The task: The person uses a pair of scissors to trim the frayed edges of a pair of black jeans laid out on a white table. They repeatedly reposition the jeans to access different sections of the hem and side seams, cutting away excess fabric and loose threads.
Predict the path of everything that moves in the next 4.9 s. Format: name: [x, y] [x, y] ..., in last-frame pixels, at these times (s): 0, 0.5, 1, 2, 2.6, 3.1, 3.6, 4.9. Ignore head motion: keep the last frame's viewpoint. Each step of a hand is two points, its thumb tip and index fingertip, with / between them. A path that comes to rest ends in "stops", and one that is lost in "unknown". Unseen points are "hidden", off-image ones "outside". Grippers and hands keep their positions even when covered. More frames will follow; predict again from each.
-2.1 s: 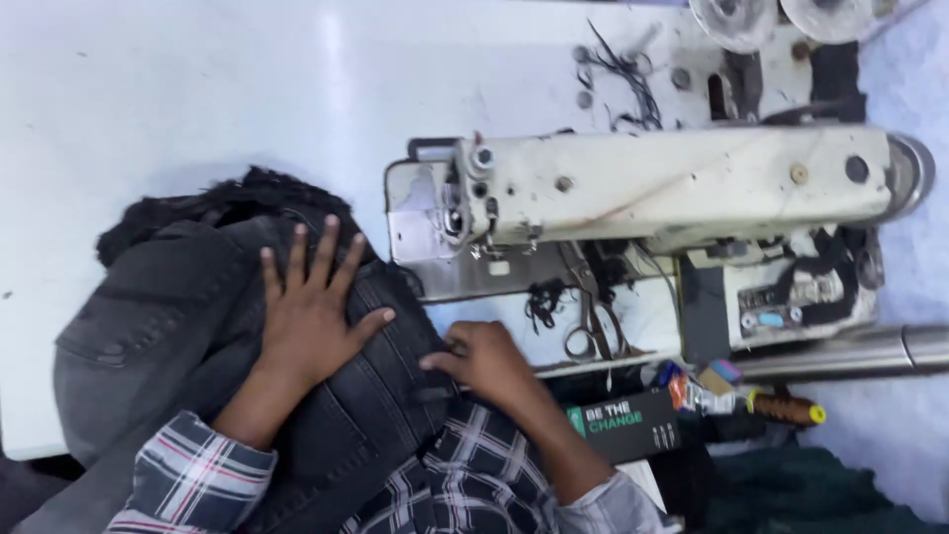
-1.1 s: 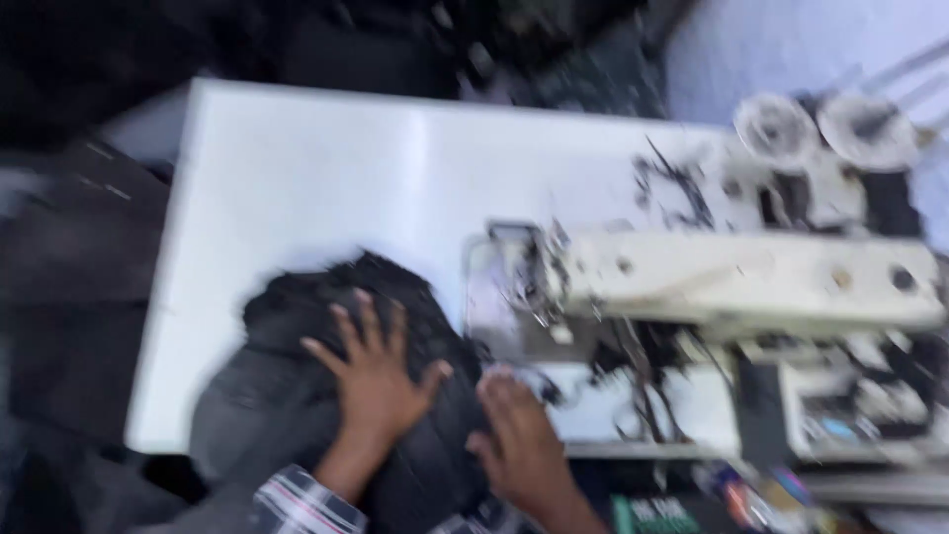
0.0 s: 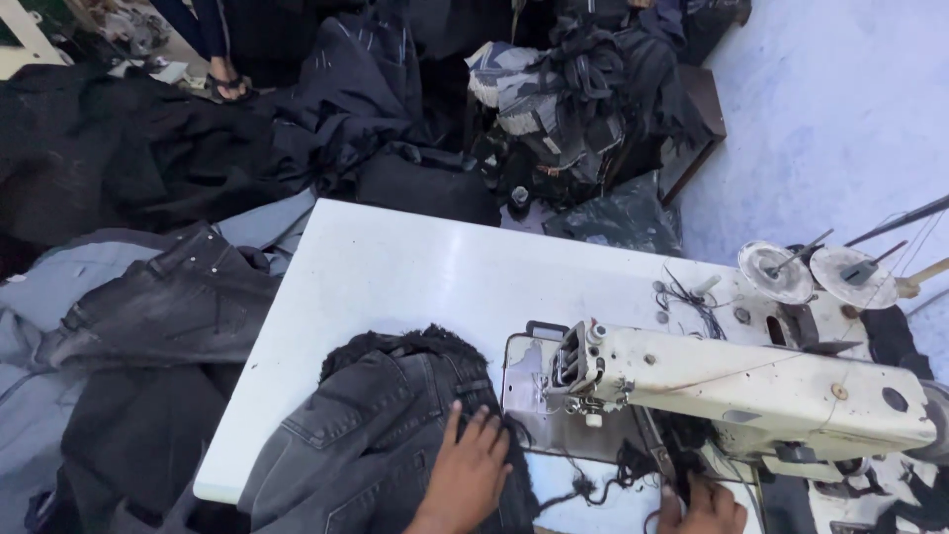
black jeans: [378, 445] [364, 448] [376, 467] [378, 471] [382, 472] [386, 475] stops
metal scissors: [666, 467] [648, 433] [657, 516] outside outside outside outside [541, 516]
left hand: [510, 474]/[501, 437] outside/[500, 494] outside/[516, 521] outside outside outside outside outside
right hand: [665, 496]/[684, 471] [644, 473]/[668, 440] outside outside outside outside outside outside

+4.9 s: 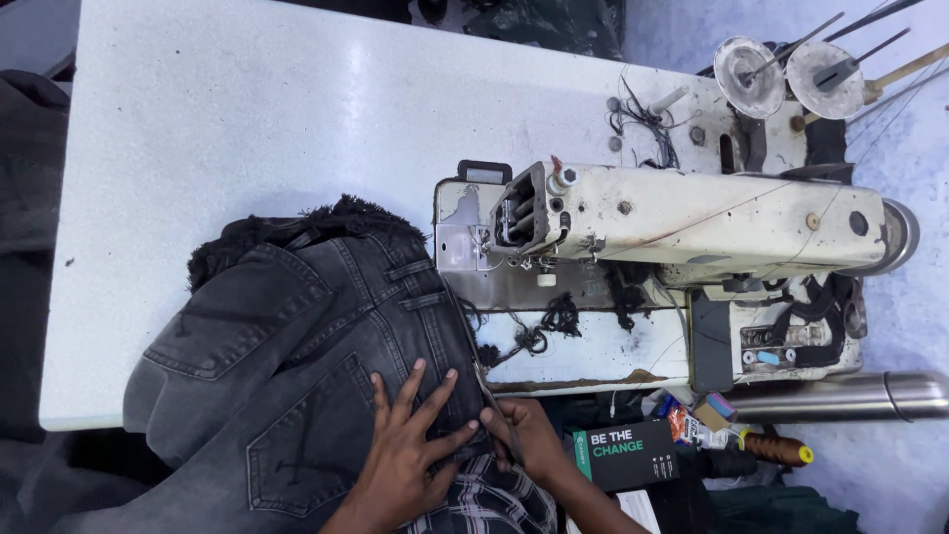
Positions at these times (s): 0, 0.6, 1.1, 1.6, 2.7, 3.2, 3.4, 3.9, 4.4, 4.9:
black jeans: [304, 378] [308, 379] [311, 376] [309, 377] [280, 374] [284, 371] [309, 387] [300, 410] [277, 479] [284, 330]
metal scissors: [486, 392] [485, 382] [487, 379] [487, 381] [607, 306] [615, 307] [616, 315] stops
left hand: [453, 464]/[476, 433] [452, 478]/[476, 445] [455, 481]/[480, 450] [456, 480]/[481, 450] [287, 442]/[327, 397] [295, 437]/[328, 396] [408, 495]/[432, 447] [189, 308]/[183, 244] [355, 350]/[362, 305] [383, 247]/[371, 216]
right hand: [483, 411]/[486, 436] [480, 400]/[482, 425] [481, 397]/[482, 421] [479, 401]/[482, 423] [592, 345]/[616, 317] [585, 351]/[599, 326] [489, 351]/[473, 339] [354, 346]/[351, 331] outside [418, 420]/[411, 408]

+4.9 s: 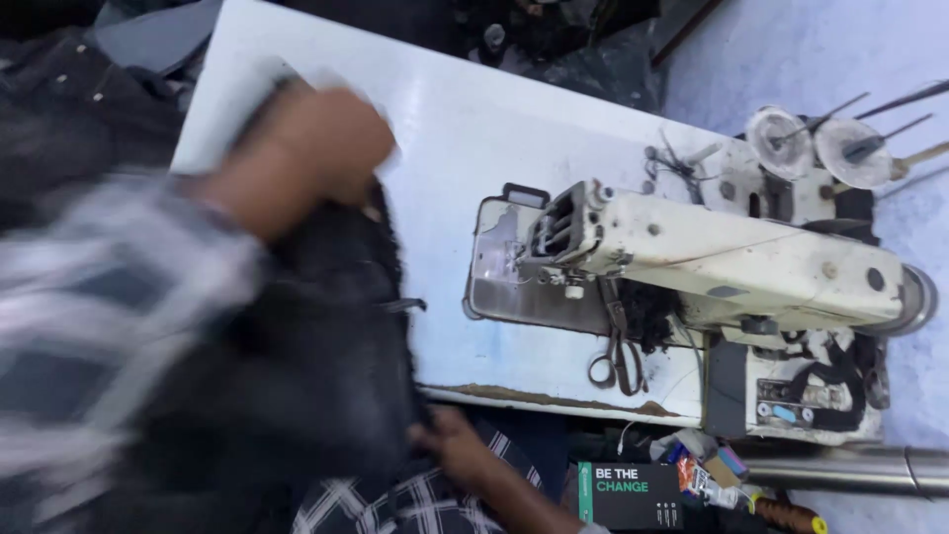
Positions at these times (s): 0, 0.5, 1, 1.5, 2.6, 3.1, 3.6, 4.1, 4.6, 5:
black jeans: [297, 341] [333, 354] [304, 328] [294, 345] [278, 336] [279, 331] [295, 334] [304, 333] [299, 346] [298, 355]
metal scissors: [617, 341] [617, 341] [617, 341] [617, 341] [617, 341] [617, 341] [597, 338] [537, 491] [496, 443] [497, 448]
left hand: [392, 270]/[385, 243] [354, 239]/[352, 209] [322, 184]/[311, 182] [310, 187]/[310, 167] [408, 311]/[411, 285] [413, 309]/[423, 271] [439, 452]/[458, 411] [459, 453]/[473, 417] stops
right hand: [413, 441]/[407, 430] [372, 406]/[396, 340] [369, 425]/[368, 342] [373, 429]/[368, 345] [418, 394]/[422, 341] [479, 367]/[492, 323] [594, 378]/[609, 350] [569, 533]/outside [514, 499]/[520, 501] [516, 487]/[522, 501]

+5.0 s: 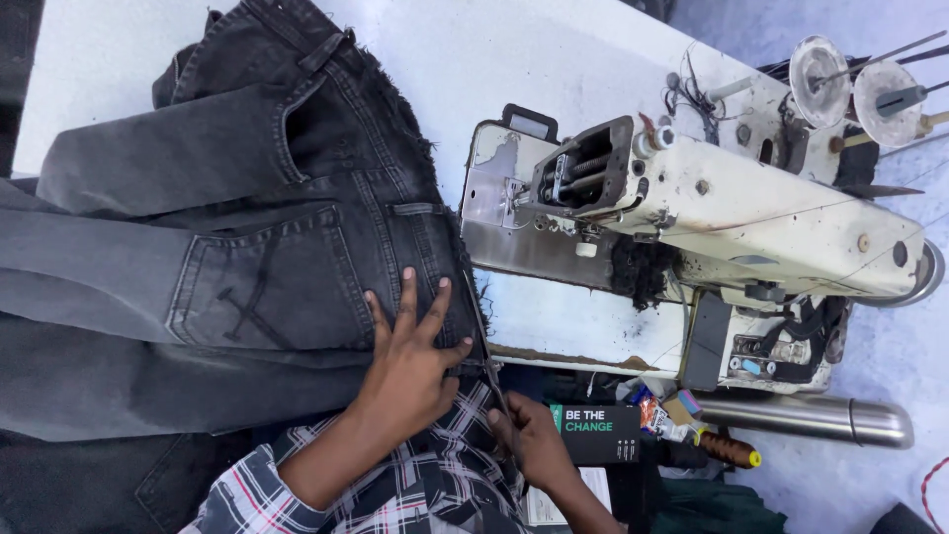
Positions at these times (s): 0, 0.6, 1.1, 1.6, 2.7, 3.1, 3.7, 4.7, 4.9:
black jeans: [267, 230] [263, 230] [264, 233] [266, 237] [268, 242] [268, 252] stops
metal scissors: [492, 378] [501, 375] [493, 362] [487, 357] [483, 339] [478, 340] [479, 341] [483, 351] [479, 355]
left hand: [451, 381]/[475, 344] [450, 382]/[473, 347] [450, 387]/[472, 352] [447, 397]/[474, 361] [441, 417]/[471, 383] [438, 427]/[467, 392] [446, 430]/[465, 392] [402, 248]/[417, 235] [399, 251]/[415, 237]
right hand: [491, 411]/[494, 424] [503, 418]/[511, 428] [490, 396]/[497, 415] [486, 383]/[488, 402] [479, 361]/[473, 379] [470, 362]/[474, 388] [476, 367]/[477, 391] [461, 389]/[494, 399] [456, 391]/[484, 403]

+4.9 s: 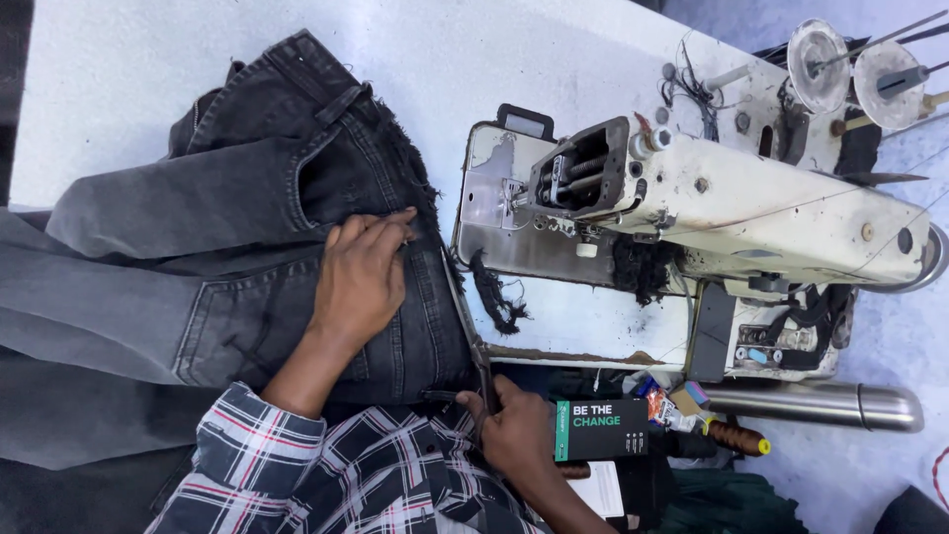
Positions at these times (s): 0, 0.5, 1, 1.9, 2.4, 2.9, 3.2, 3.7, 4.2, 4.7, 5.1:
black jeans: [259, 267] [261, 271] [259, 272] [260, 268] [259, 268] [249, 259] [253, 256] [251, 255] [249, 253] stops
metal scissors: [479, 356] [478, 358] [476, 353] [480, 349] [475, 341] [508, 388] [498, 386] [491, 398] [487, 386] [480, 374] [481, 372]
left hand: [392, 257]/[407, 243] [395, 257]/[406, 240] [404, 266]/[420, 230] [409, 258]/[426, 218] [411, 260]/[426, 219] [403, 246]/[414, 208] [401, 242]/[416, 204] [397, 239]/[414, 202] stops
right hand: [458, 394]/[487, 404] [463, 393]/[479, 402] [463, 383]/[480, 399] [478, 381]/[486, 408] [474, 368]/[482, 400] [511, 427]/[526, 442] [493, 441]/[524, 445] [494, 449]/[496, 452] [476, 437]/[495, 438] [468, 421]/[496, 430] [484, 413]/[485, 437]

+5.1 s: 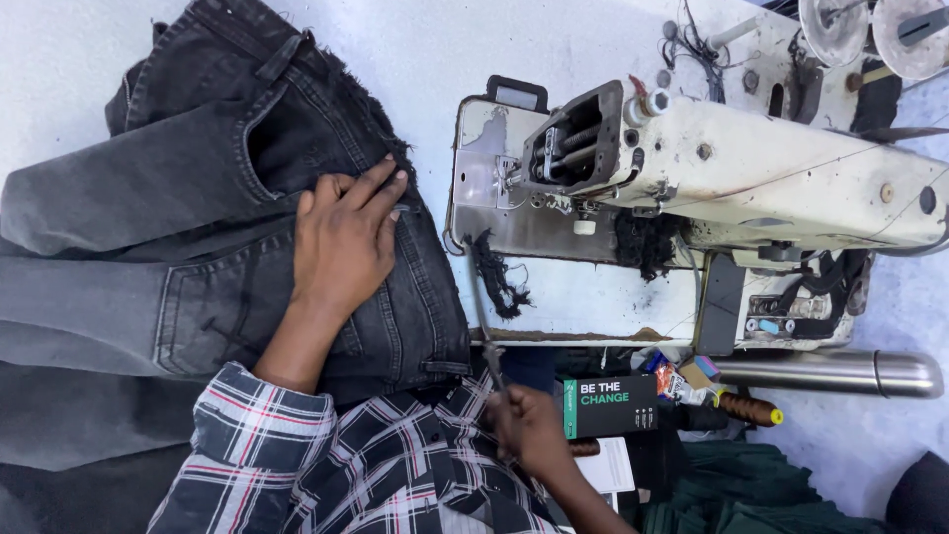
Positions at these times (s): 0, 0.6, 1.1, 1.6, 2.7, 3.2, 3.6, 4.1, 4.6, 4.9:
black jeans: [237, 245] [249, 244] [260, 233] [250, 242] [255, 240] [254, 241] [253, 243] [252, 254] [219, 232] [220, 224]
metal scissors: [491, 353] [516, 388] [494, 386] [484, 369] [488, 377] [487, 377] [487, 378] [477, 362] [603, 278] [620, 273]
frayed black fabric strip: [497, 277] [557, 275] [557, 275] [557, 275] [557, 275] [557, 275] [557, 275] [557, 275] hidden hidden
left hand: [389, 219]/[403, 178] [446, 374]/[438, 310] [431, 382]/[459, 350] [427, 382]/[454, 347] [426, 384]/[454, 352] [426, 386]/[454, 353] [422, 390]/[451, 358] [419, 399]/[450, 368] [278, 340]/[289, 307] [296, 350]/[302, 303]
right hand: [496, 394]/[498, 418] [529, 430]/[525, 459] [509, 425]/[498, 442] [497, 406]/[484, 426] [493, 401]/[491, 426] [491, 400]/[493, 428] [484, 400]/[485, 415] [469, 376]/[474, 399] [579, 319]/[596, 315] [556, 313]/[566, 294]

